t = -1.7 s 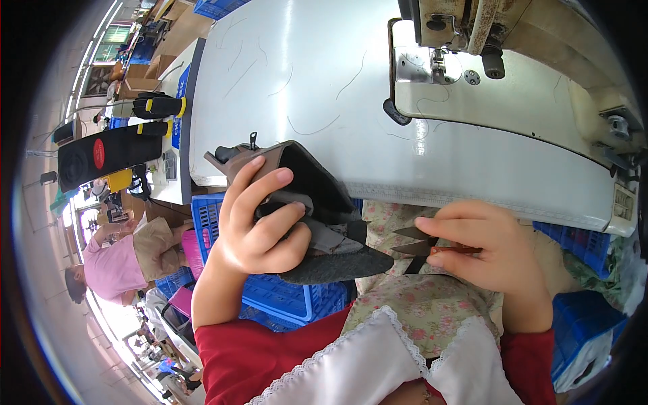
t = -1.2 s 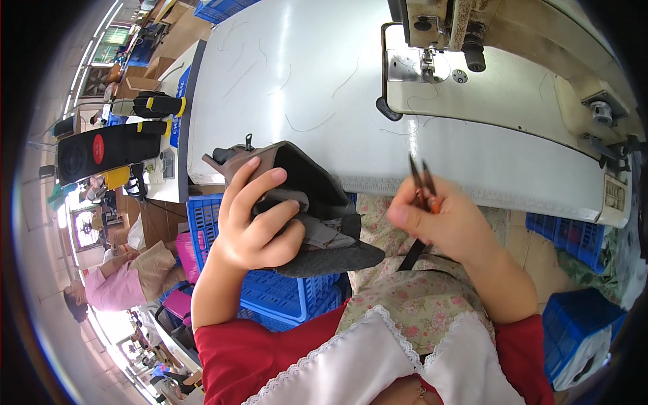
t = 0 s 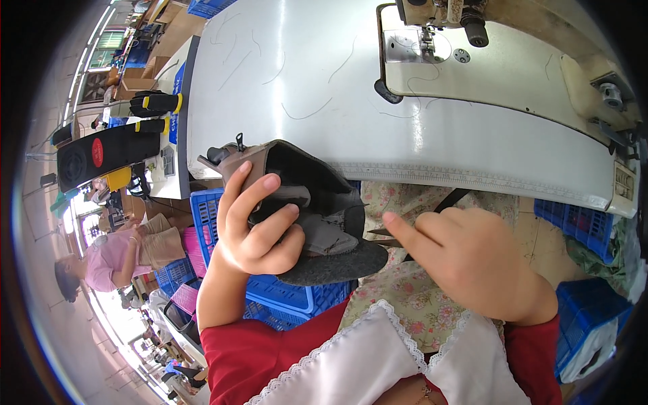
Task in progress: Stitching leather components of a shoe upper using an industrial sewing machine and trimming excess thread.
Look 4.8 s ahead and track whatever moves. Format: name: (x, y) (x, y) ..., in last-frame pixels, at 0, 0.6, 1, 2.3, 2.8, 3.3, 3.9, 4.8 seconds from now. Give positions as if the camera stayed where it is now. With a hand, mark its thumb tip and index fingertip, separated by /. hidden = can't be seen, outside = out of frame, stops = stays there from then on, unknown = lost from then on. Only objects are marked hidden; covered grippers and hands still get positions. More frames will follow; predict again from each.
orange-handled thread snips: (390, 238) (380, 245) hidden (440, 154) (431, 159) (440, 172) (447, 176) (432, 169)
brown leather shoe upper: (307, 211) (307, 209) (304, 201) (358, 256) (360, 268) (369, 267) (366, 266) (375, 264)
left hand: (293, 221)/(294, 230) (295, 220)/(295, 228) (294, 220)/(290, 219) (355, 235)/(363, 171) (364, 251)/(376, 192) (365, 262)/(382, 184) (363, 247)/(372, 188) (369, 242)/(380, 194)
right hand: (427, 253)/(397, 220) (421, 260)/(399, 233) (429, 245)/(407, 207) (406, 177)/(401, 175) (391, 197)/(390, 180) (397, 207)/(392, 195) (390, 205)/(386, 189) (384, 192)/(383, 185)

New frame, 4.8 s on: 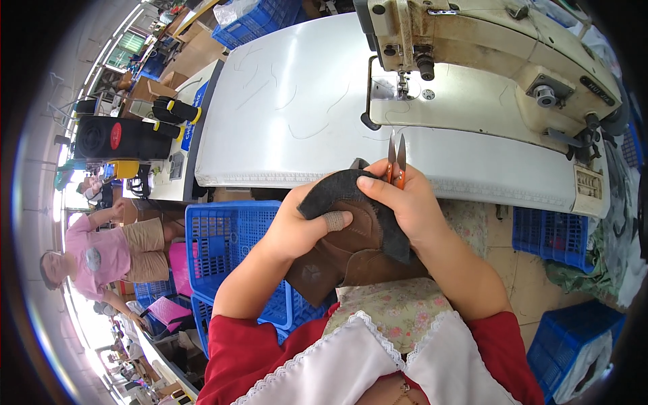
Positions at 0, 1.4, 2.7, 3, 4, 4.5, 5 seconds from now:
orange-handled thread snips: (396, 164) (384, 179) (392, 196) (390, 193) (400, 180) (398, 180) (392, 186)
brown leather shoe upper: (352, 241) (354, 252) (358, 255) (359, 256) (356, 247) (363, 250) (370, 254)
left hand: (348, 221)/(358, 186) (337, 236)/(352, 198) unknown
right hand: (360, 179)/(360, 177) (353, 195)/(357, 195) (361, 210)/(371, 214) (359, 208)/(364, 215) (375, 195)/(375, 199) (365, 194)/(372, 199) (363, 212)/(372, 211)

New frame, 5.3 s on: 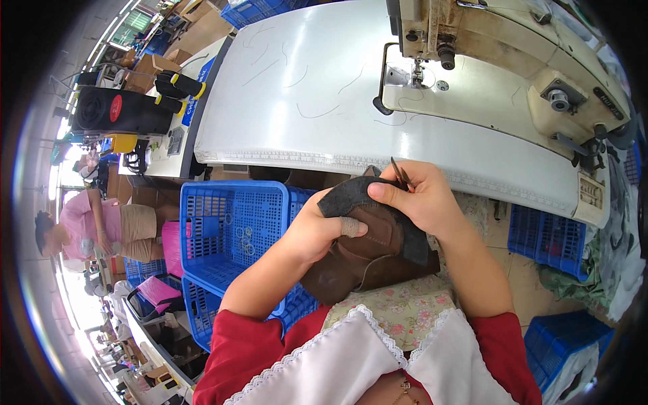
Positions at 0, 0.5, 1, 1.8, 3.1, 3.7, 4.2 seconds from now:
orange-handled thread snips: (401, 177) (413, 175) (421, 166) (426, 166) (381, 45) (280, 318) hidden
brown leather shoe upper: (371, 245) (372, 242) (376, 240) (312, 227) (233, 243) stops
left hand: (358, 234)/(376, 190) (362, 231)/(376, 199) (357, 218)/(367, 192) (228, 230)/(234, 223) (409, 323)/(410, 322) (362, 313)/(361, 315) (359, 297)/(348, 295)
right hand: (366, 194)/(382, 198) (377, 186)/(381, 191) (389, 178)/(387, 186) (409, 156)/(401, 163) (369, 53)/(374, 49) (275, 322)/(280, 316) (300, 336)/(300, 330)

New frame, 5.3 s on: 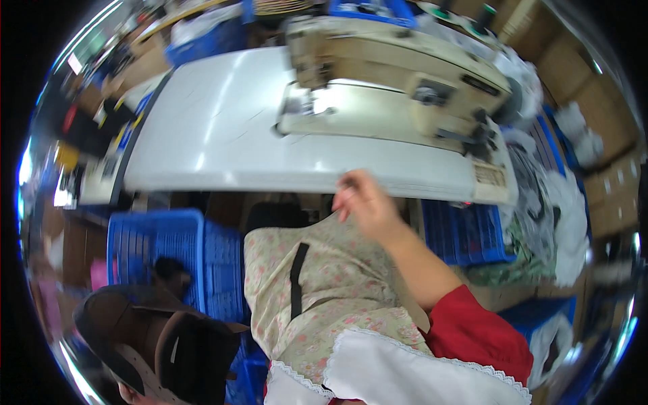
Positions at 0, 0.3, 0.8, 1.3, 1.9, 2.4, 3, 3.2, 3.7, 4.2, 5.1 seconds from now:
orange-handled thread snips: (347, 188) (479, 179) hidden hidden hidden hidden hidden hidden hidden hidden hidden
brown leather shoe upper: (157, 344) (205, 219) (305, 183) (310, 189) (271, 203) (283, 205) (286, 219) (295, 197) (306, 206) (293, 190) (254, 209)
left hand: (122, 338)/(122, 314) (121, 219)/(128, 200) (254, 121)/(259, 139) (284, 127)/(298, 138) (257, 218)/(282, 157) (280, 204)/(300, 130) (307, 201)/(335, 151) (291, 192)/(307, 143) (310, 201)/(333, 156) (285, 175)/(296, 138) (230, 182)/(246, 173)
right hand: (345, 192)/(339, 182) (482, 179)/(480, 171) (420, 151)/(416, 123) (348, 158)/(353, 160) (333, 256)/(319, 229) (332, 191)/(321, 213) (329, 183)/(318, 205) (348, 174)/(332, 195) (356, 172)/(336, 192) (370, 162)/(348, 177) (314, 144)/(326, 130)

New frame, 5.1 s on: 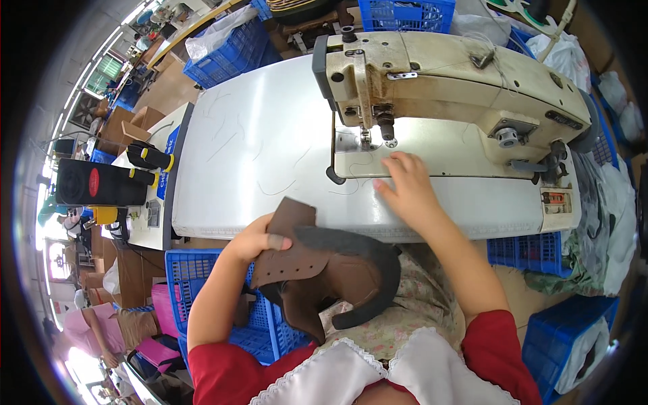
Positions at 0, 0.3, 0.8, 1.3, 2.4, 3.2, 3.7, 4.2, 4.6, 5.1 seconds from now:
brown leather shoe upper: (319, 268) (298, 282) (295, 290) (292, 297) (301, 286) (352, 216) (342, 206) (342, 207) (351, 207) (348, 207)
left hand: (289, 245)/(303, 220) (261, 264)/(273, 235) (252, 275)/(265, 241) (248, 284)/(261, 248) (260, 271)/(270, 231) (356, 176)/(343, 169) (346, 167)/(333, 158) (352, 171)/(326, 151) (351, 168)/(321, 149) (345, 159)/(318, 147)
right hand: (373, 184)/(384, 163) (287, 197)/(290, 172) (325, 244)/(323, 217) (403, 121)/(406, 112) (473, 239)/(483, 241) (386, 183)/(391, 168) (377, 170)/(387, 163) (375, 170)/(387, 162) (386, 162)/(388, 153) (381, 158)/(378, 152)

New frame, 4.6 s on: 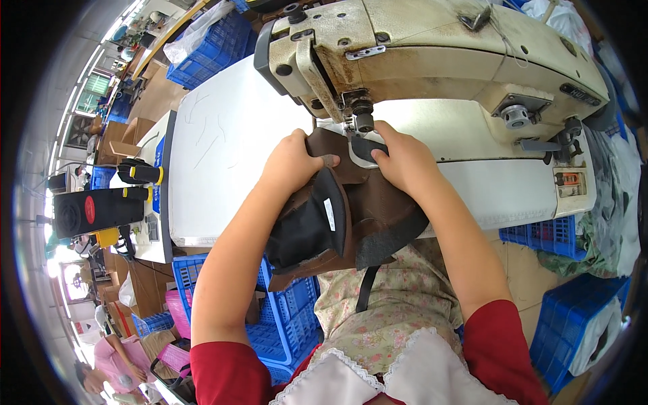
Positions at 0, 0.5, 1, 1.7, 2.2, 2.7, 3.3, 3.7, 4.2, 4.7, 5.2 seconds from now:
brown leather shoe upper: (342, 208) (339, 207) (339, 210) (326, 198) (332, 208) (341, 207) (340, 206) (340, 208) (344, 204) (345, 200) (345, 197)
left hand: (337, 164)/(303, 146) (330, 154)/(301, 144) (332, 154)/(301, 142) (343, 159)/(311, 149) (338, 159)/(305, 144) (338, 154)/(306, 143) (339, 154)/(305, 142) (339, 156)/(306, 144) (340, 148)/(311, 142) (347, 145)/(315, 138) (347, 140)/(314, 134)
right hand: (376, 153)/(377, 143) (370, 149)/(366, 142) (334, 158)/(342, 170) (315, 236)/(316, 219) (339, 183)/(344, 183) (371, 173)/(372, 160) (373, 173)/(370, 153) (372, 173)/(368, 152) (374, 161)/(370, 144) (375, 154)/(369, 138) (376, 152)/(369, 135)

